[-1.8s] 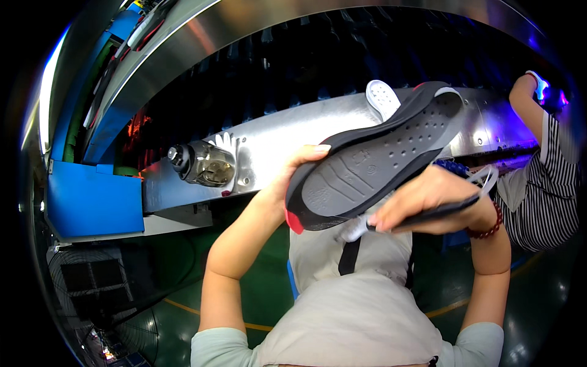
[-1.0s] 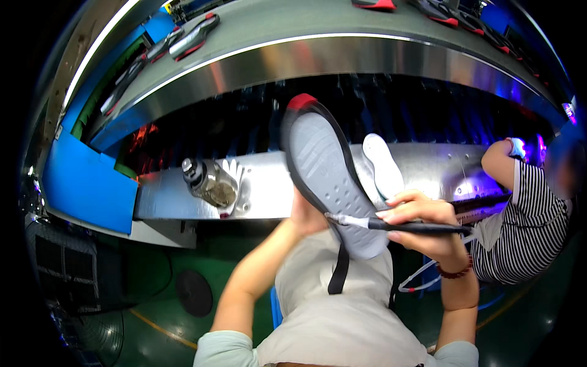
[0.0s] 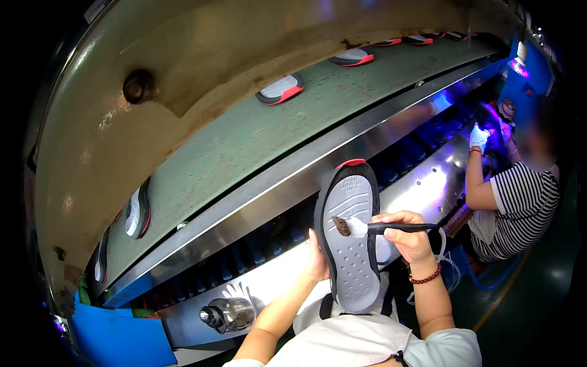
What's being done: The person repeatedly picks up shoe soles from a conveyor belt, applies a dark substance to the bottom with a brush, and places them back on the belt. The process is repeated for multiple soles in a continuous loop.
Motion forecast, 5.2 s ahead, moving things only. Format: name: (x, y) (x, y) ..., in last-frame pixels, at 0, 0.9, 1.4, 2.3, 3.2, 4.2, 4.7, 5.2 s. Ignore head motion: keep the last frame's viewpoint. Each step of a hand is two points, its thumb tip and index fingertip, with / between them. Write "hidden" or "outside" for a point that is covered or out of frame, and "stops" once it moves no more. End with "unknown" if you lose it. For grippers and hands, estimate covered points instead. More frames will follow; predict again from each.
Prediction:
black-handled glue brush with hose: (383, 228) (359, 262) (336, 270) (338, 279) (355, 298) (366, 301) (387, 308) (383, 296)
grey and black sole with red tip: (350, 239) (341, 282) (337, 291) (325, 282) (277, 276) (337, 261) (344, 296) (337, 300)
left hand: (306, 229)/(347, 229) (303, 288)/(341, 269) (295, 297)/(328, 275) (283, 291)/(314, 266) (241, 296)/(265, 254) (301, 291)/(323, 270) (328, 295)/(341, 285) (312, 299)/(326, 294)
right hand: (386, 235)/(383, 222) (360, 264)/(355, 256) (327, 276)/(324, 270) (336, 288)/(329, 282) (355, 305)/(349, 301) (371, 312)/(364, 310) (388, 313)/(377, 313) (389, 301)/(381, 301)

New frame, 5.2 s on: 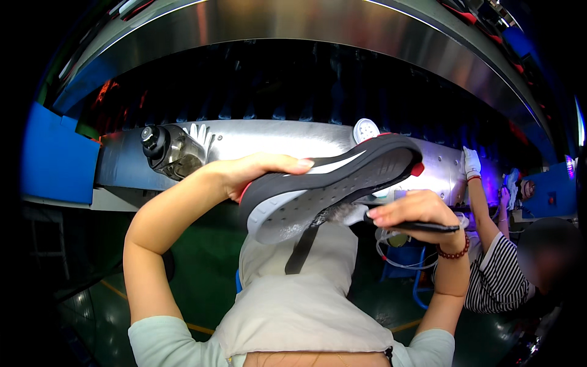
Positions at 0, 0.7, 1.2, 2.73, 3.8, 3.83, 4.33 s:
black-handled glue brush with hose: (390, 219) (409, 221) (373, 184) (396, 190) (384, 181) (386, 181) (396, 199)
grey and black sole with red tip: (332, 188) (314, 185) (338, 169) outside outside outside outside
left hand: (309, 160)/(316, 176) (242, 172)/(267, 174) (285, 165)/(308, 170) outside outside outside outside
right hand: (391, 231)/(384, 224) (403, 229)/(399, 221) (376, 190)/(370, 180) (408, 194)/(404, 188) (393, 180)/(390, 176) (394, 182)/(391, 177) (403, 199)/(401, 195)

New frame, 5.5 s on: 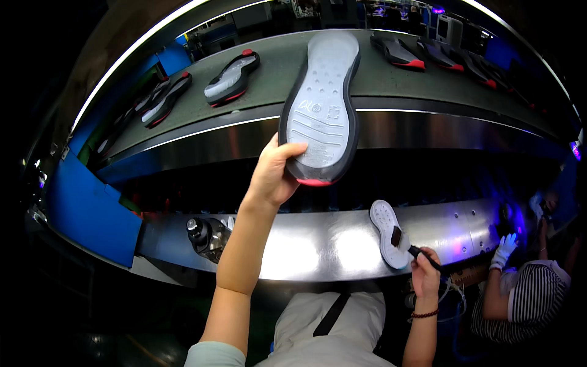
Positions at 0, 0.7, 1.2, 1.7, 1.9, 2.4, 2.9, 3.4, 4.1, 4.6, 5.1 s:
black-handled glue brush with hose: (417, 252) (390, 259) (366, 219) (369, 243) (358, 259) (374, 255) (377, 279) (379, 278) (365, 275) (360, 287) (362, 281)
grey and black sole with red tip: (322, 108) (336, 252) (347, 260) (339, 260) (341, 263) (333, 249) (319, 235) (312, 225) (335, 202) (339, 200) (344, 200)
left hand: (303, 141)/(305, 125) (298, 226)/(345, 226) (308, 234)/(355, 235) (294, 231)/(340, 226) (290, 232)/(334, 221) (283, 222)/(326, 212) (266, 207)/(311, 196) (262, 192)/(306, 185) (263, 245)/(307, 217) (269, 221)/(309, 206) (277, 225)/(314, 207)
right hand: (421, 257)/(423, 248) (393, 259)/(390, 249) (357, 222)/(356, 215) (363, 249)/(361, 239) (350, 268)/(346, 254) (363, 262)/(359, 250) (368, 288)/(362, 277) (378, 287)/(373, 276) (367, 282)/(363, 270) (366, 292)/(364, 283) (366, 292)/(365, 277)

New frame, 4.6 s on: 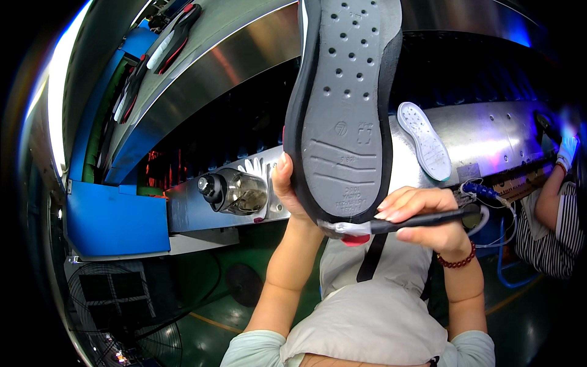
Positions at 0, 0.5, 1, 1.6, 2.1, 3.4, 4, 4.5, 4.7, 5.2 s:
black-handled glue brush with hose: (394, 223) (396, 215) (400, 238) (439, 217) (443, 202) (397, 138) (401, 146) (405, 207) (408, 197) (415, 189)
grey and black sole with red tip: (344, 110) (352, 108) (374, 109) (387, 193) (373, 194) (369, 171) (361, 172) (341, 160) (330, 149) (335, 147)
left hand: (262, 161)/(306, 128) (274, 162)/(315, 127) (280, 146)/(318, 120) (354, 162)/(377, 165) (312, 181)/(331, 170) (324, 160)/(374, 153) (313, 160)/(373, 149) (290, 152)/(353, 129) (277, 150)/(342, 114) (287, 147)/(325, 123)
right hand: (402, 228)/(399, 218) (403, 230)/(398, 210) (399, 252)/(390, 238) (428, 232)/(416, 225) (436, 220)/(426, 210) (394, 141)/(390, 133) (399, 156)/(396, 138) (399, 222)/(390, 206) (404, 211)/(397, 193) (421, 196)/(415, 183)

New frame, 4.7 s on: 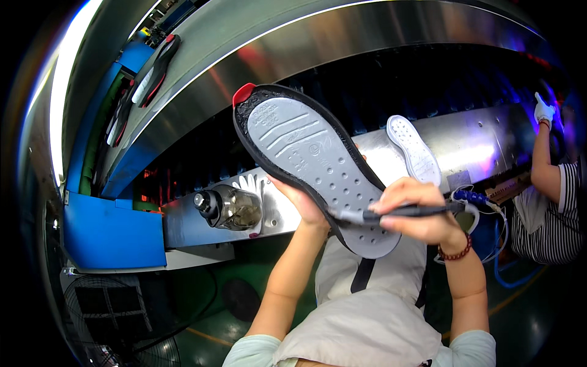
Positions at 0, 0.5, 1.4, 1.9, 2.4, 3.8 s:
black-handled glue brush with hose: (390, 215) (399, 205) (389, 233) (397, 211) (392, 215) (406, 232)
grey and black sole with red tip: (316, 170) (320, 167) (308, 165) (328, 133) (328, 130) (401, 175)
left hand: (266, 174)/(327, 136) (276, 170)/(312, 144) (258, 182)/(308, 127) (286, 154)/(321, 137) (297, 164)/(339, 144) (345, 197)/(382, 178)
right hand: (387, 228)/(379, 212) (404, 211)/(398, 199) (382, 244)/(382, 231) (407, 222)/(403, 204) (397, 227)/(396, 210) (402, 244)/(394, 238)

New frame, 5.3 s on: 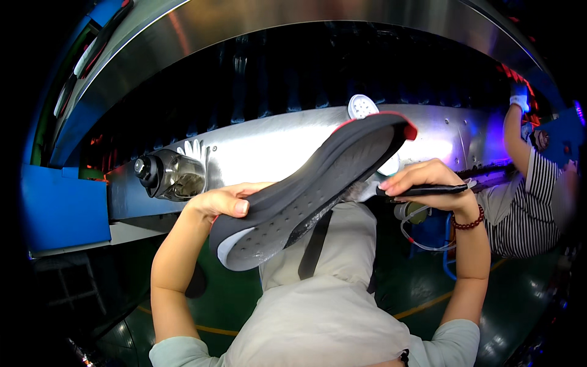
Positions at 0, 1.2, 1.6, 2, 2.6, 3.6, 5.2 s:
black-handled glue brush with hose: (402, 190) (380, 162) (385, 155) (388, 160) (387, 163) (405, 159) (358, 133)
grey and black sole with red tip: (312, 193) (259, 187) (116, 22) outside stops
grey and black sole with red tip: hidden outside outside outside outside (304, 162) (313, 179)
left hand: (243, 212)/(285, 192) (216, 218)/(253, 208) (62, 102)/(117, 29) outside outside (282, 204)/(297, 165) (254, 144)/(304, 128)
right hand: (401, 202)/(395, 192) (388, 162)/(383, 155) (392, 156)/(389, 148) (393, 158)/(391, 152) (393, 164)/(390, 157) (409, 162)/(410, 153) (347, 158)/(345, 147)

